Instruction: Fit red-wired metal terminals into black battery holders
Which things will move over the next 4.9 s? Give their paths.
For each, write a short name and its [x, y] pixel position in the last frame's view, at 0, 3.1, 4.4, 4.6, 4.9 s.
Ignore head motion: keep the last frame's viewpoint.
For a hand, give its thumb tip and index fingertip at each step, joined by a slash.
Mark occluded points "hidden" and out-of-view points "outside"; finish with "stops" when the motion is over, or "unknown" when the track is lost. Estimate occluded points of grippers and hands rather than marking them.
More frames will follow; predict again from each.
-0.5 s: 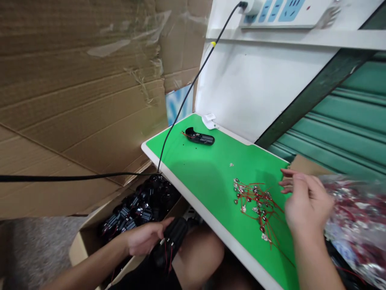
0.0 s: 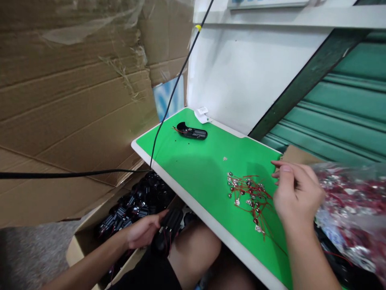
black battery holder: [168, 230] [291, 178] [278, 179] [280, 167] [283, 169]
left hand: [161, 228]/[175, 214] [285, 191]/[280, 173] [279, 167]/[287, 179] [274, 164]/[285, 165] [280, 174]/[283, 165]
right hand: [284, 166]/[270, 166] [320, 182]/[340, 173] [319, 170]/[311, 165] [308, 165]/[308, 172] [303, 167]/[305, 170]

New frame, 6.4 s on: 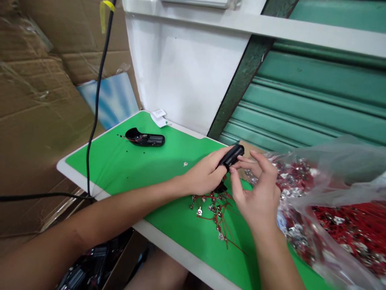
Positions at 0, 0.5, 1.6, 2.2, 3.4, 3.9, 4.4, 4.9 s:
black battery holder: [229, 162] [228, 164] [228, 160] [232, 166] [230, 166] [231, 166] [232, 167] [219, 156]
left hand: [227, 166]/[241, 150] [226, 167]/[239, 153] [223, 169]/[232, 147] [227, 169]/[238, 155] [228, 167]/[239, 157] [228, 169]/[237, 163] [227, 170]/[234, 167] [216, 153]/[222, 150]
right hand: [230, 170]/[250, 150] [231, 169]/[248, 154] [228, 169]/[233, 163] [236, 165]/[253, 150] [226, 170]/[247, 148] [225, 171]/[245, 154] [225, 171]/[245, 156] [232, 167]/[242, 154]

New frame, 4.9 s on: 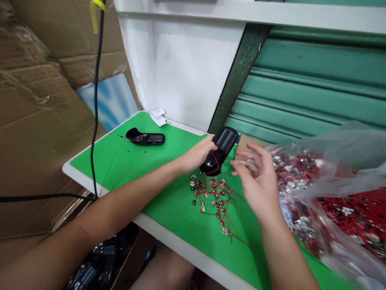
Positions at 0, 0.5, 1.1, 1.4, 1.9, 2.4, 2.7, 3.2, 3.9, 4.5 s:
black battery holder: [220, 151] [206, 140] [206, 139] [208, 141] [213, 154] [217, 157] [216, 157] [218, 158] [223, 163] [221, 164]
metal terminal with red wire: hidden hidden [214, 174] [226, 166] [250, 161] [255, 159] [258, 159] [262, 158] [246, 158] [235, 160]
left hand: [217, 148]/[223, 145] [204, 138]/[205, 133] [205, 131]/[208, 132] [206, 130]/[213, 136] [217, 143]/[218, 153] [218, 146]/[229, 157] [219, 145]/[229, 155] [219, 146]/[230, 157] [228, 152]/[230, 160] [233, 154]/[225, 161]
right hand: [233, 161]/[244, 148] [214, 174]/[212, 174] [219, 175]/[217, 176] [230, 167]/[228, 168] [250, 162]/[245, 163] [252, 157]/[251, 158] [258, 157]/[257, 159] [260, 156]/[260, 158] [241, 158]/[240, 158] [232, 160]/[231, 160]

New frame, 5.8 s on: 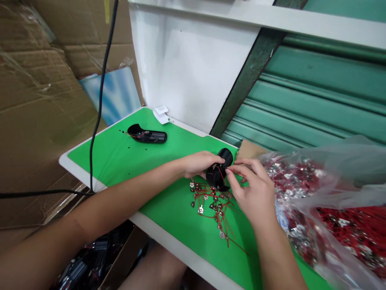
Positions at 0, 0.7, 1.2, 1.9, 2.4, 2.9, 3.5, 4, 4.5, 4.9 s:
left hand: [225, 162]/[225, 170] [231, 162]/[224, 170] [233, 161]/[222, 169] [225, 163]/[220, 171] [226, 160]/[220, 169] [225, 160]/[220, 169] [224, 157]/[216, 167] [227, 160]/[222, 170] [226, 160]/[227, 163] [227, 165]/[231, 153]
right hand: [229, 170]/[228, 169] [230, 168]/[228, 168] [229, 168]/[228, 168] [227, 169]/[226, 170] [227, 168]/[227, 169] [226, 170]/[224, 169] [228, 168]/[227, 169] [228, 170]/[227, 171] [230, 168]/[227, 168] [242, 173]/[242, 151]

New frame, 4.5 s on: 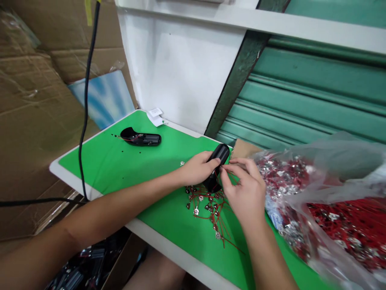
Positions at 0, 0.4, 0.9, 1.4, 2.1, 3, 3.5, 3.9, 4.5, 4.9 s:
black battery holder: [216, 167] [218, 165] [220, 167] [220, 167] [223, 164] [222, 166] [217, 158] hidden hidden hidden
left hand: [220, 160]/[221, 163] [220, 165]/[224, 153] [224, 169]/[229, 154] [225, 168]/[229, 154] [225, 168]/[227, 155] [232, 167]/[231, 151] [229, 153]/[226, 138] outside [74, 282]/[85, 273] unknown
right hand: [223, 168]/[221, 168] [235, 172]/[234, 151] [226, 168]/[237, 146] [226, 169]/[236, 147] [225, 167]/[237, 146] [229, 166]/[238, 141] [242, 161]/[243, 142] [240, 160]/[232, 151] [229, 165]/[231, 155] [226, 162]/[227, 154]

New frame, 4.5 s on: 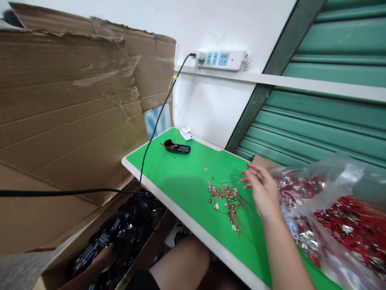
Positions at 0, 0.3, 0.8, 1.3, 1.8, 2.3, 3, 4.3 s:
black battery holder: [177, 147] [177, 147] [175, 146] [188, 146] [239, 161] [240, 163] [240, 165] [244, 172]
right hand: [245, 170]/[247, 165] [243, 169]/[244, 165] [253, 168]/[257, 166] [254, 168]/[256, 166] [252, 167]/[253, 164] [254, 167]/[254, 163] [264, 164]/[255, 167] [252, 167]/[259, 171]

